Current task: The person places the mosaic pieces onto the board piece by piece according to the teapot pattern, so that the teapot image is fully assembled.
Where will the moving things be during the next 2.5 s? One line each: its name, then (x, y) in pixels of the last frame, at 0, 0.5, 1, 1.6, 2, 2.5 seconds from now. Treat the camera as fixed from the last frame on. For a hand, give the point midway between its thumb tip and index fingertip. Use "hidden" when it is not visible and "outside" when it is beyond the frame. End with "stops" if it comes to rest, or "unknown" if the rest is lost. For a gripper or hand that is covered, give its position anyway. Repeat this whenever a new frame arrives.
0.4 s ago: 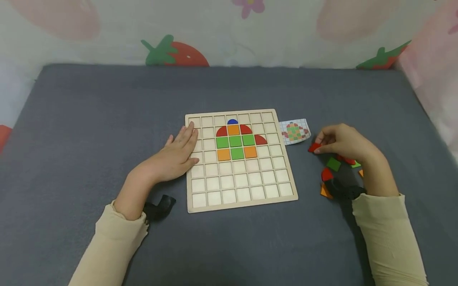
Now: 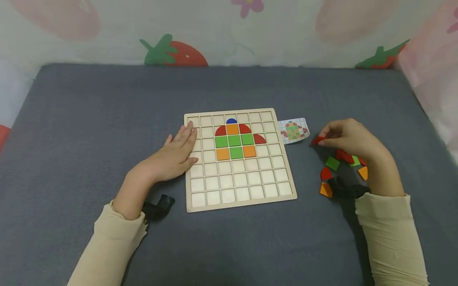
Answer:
red quarter-circle tile: (318, 141) (318, 135) (315, 133) (307, 135) (301, 140) (282, 148)
right hand: (310, 142) (308, 136) (306, 134) (297, 132) (292, 139) (275, 144)

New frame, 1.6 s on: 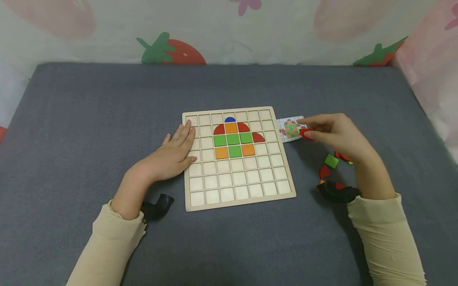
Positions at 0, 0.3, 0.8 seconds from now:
red quarter-circle tile: (306, 133) (300, 138) (280, 147)
right hand: (295, 130) (291, 137) (273, 142)

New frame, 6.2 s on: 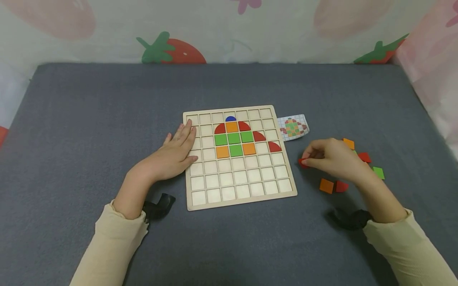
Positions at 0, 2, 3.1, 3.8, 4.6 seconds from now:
red quarter-circle tile: (303, 162) (277, 158) stops
right hand: (295, 162) (275, 155) (301, 161) (329, 181) (325, 159)

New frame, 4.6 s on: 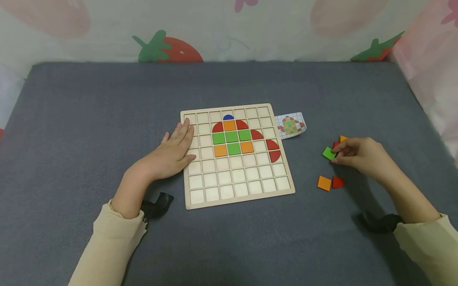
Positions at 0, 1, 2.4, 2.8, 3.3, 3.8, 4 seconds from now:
green square tile: (329, 153) (325, 155) (229, 159) (225, 161) stops
right hand: (323, 156) (318, 155) (229, 155) (223, 158) (221, 160) (230, 157) unknown

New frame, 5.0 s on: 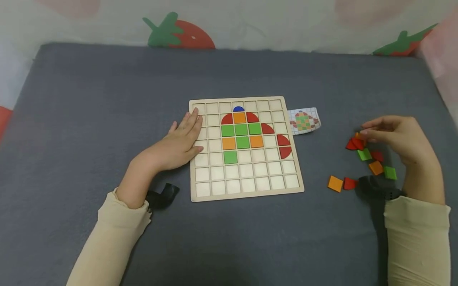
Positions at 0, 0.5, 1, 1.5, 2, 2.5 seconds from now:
orange square tile: (360, 137) (359, 138) (360, 139) (361, 132) (339, 129) (304, 134)
right hand: (350, 131) (349, 137) (348, 139) (350, 130) (332, 129) (297, 132)

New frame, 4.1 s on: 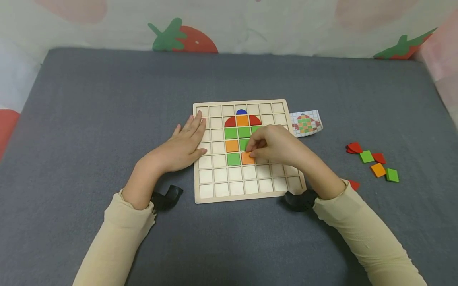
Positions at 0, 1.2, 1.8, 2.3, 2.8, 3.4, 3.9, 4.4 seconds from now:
orange square tile: (379, 170) (379, 170) (378, 170) (376, 170) (368, 166) stops
green square tile: (366, 156) (366, 156) (366, 156) (366, 156) (366, 156) (363, 152) (362, 148) (364, 147)
right hand: (245, 154) (341, 149) (367, 164) (361, 168) (355, 165) (352, 154) (350, 150) (355, 145)

